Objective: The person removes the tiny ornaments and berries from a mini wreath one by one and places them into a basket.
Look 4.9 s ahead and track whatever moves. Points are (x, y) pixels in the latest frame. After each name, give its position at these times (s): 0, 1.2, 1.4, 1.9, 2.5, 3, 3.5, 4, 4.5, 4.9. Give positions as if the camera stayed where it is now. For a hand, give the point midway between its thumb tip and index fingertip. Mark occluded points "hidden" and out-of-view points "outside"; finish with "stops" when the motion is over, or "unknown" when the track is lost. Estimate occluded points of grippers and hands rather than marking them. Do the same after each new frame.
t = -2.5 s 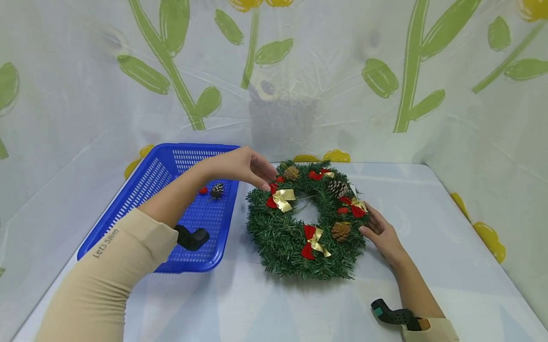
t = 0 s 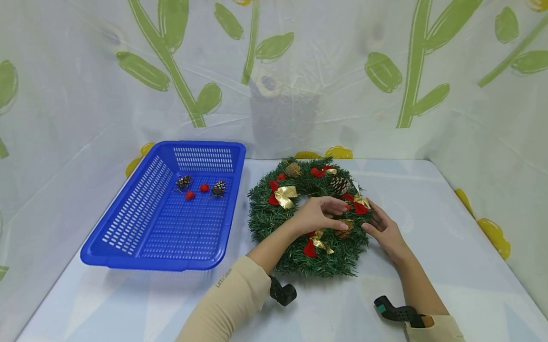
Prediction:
brown pine cone: (344, 230) (344, 230) (344, 230) (344, 226) (343, 225) (340, 217) (336, 212) (331, 205) (324, 199) (315, 191)
left hand: (346, 216) (346, 230) (346, 230) (346, 229) (346, 226) (342, 217) (337, 213) (333, 208) (325, 202) (316, 194)

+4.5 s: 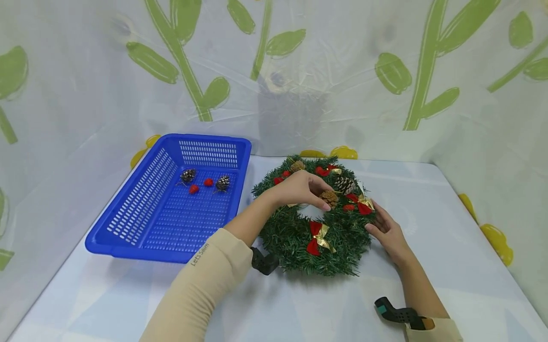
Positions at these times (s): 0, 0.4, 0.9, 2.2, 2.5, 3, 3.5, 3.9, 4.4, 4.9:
brown pine cone: (329, 199) (320, 190) (306, 185) (255, 166) (242, 166) (224, 169) (211, 176) (215, 186) (222, 200) (221, 201)
left hand: (330, 201) (321, 193) (307, 187) (255, 166) (242, 166) (223, 171) (210, 178) (213, 188) (220, 201) (219, 202)

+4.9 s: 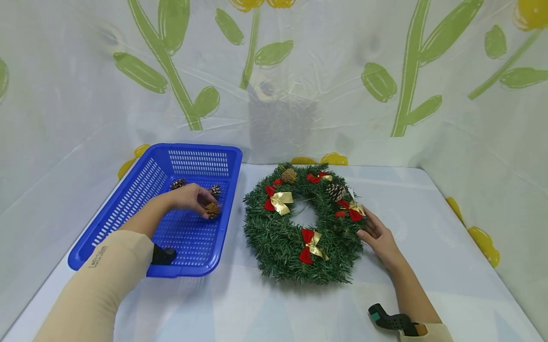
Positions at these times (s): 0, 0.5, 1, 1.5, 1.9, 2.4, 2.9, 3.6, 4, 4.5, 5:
left hand: (210, 211) (207, 206) (206, 190) (212, 178) (222, 170) (235, 160) (256, 156) (287, 161) (305, 173) (324, 184) (340, 200)

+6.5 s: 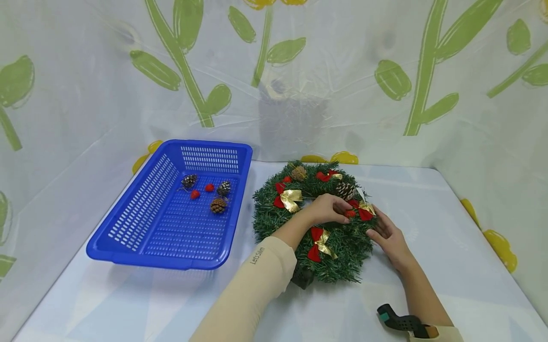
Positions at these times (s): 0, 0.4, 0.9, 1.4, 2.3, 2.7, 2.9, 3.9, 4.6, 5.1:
small red berry: (350, 214) (349, 215) (347, 213) (344, 206) (331, 187) (328, 182) (324, 179) (288, 163) (259, 160) (230, 163)
left hand: (351, 217) (350, 218) (351, 216) (346, 208) (335, 188) (330, 183) (327, 180) (289, 164) (259, 162) (231, 165)

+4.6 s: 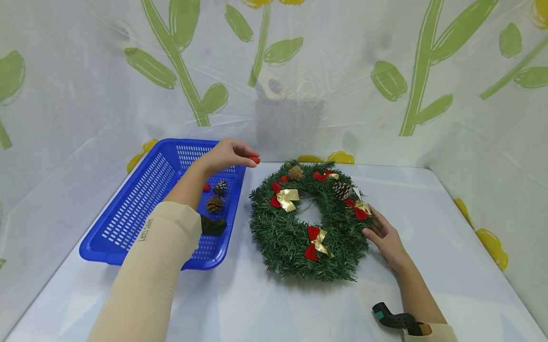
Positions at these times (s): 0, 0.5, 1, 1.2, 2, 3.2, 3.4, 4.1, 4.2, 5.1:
small red berry: (255, 160) (227, 163) (211, 171) (206, 176) (198, 192) (203, 200) stops
left hand: (255, 162) (227, 165) (212, 173) (205, 179) (196, 193) (203, 196) (204, 191) (214, 171) (217, 168) (253, 151)

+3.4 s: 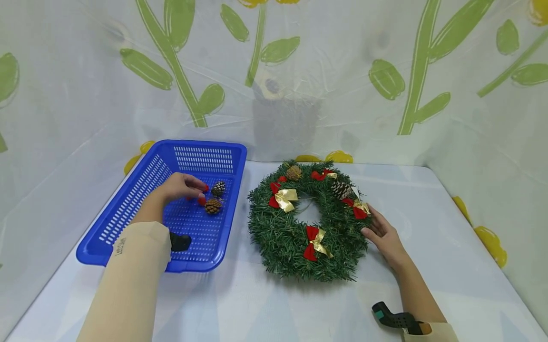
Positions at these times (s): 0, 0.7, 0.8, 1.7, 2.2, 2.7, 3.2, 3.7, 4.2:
left hand: (202, 192) (211, 172) (214, 169) (251, 151) (267, 153) (276, 161) (279, 168) (282, 176) (283, 178)

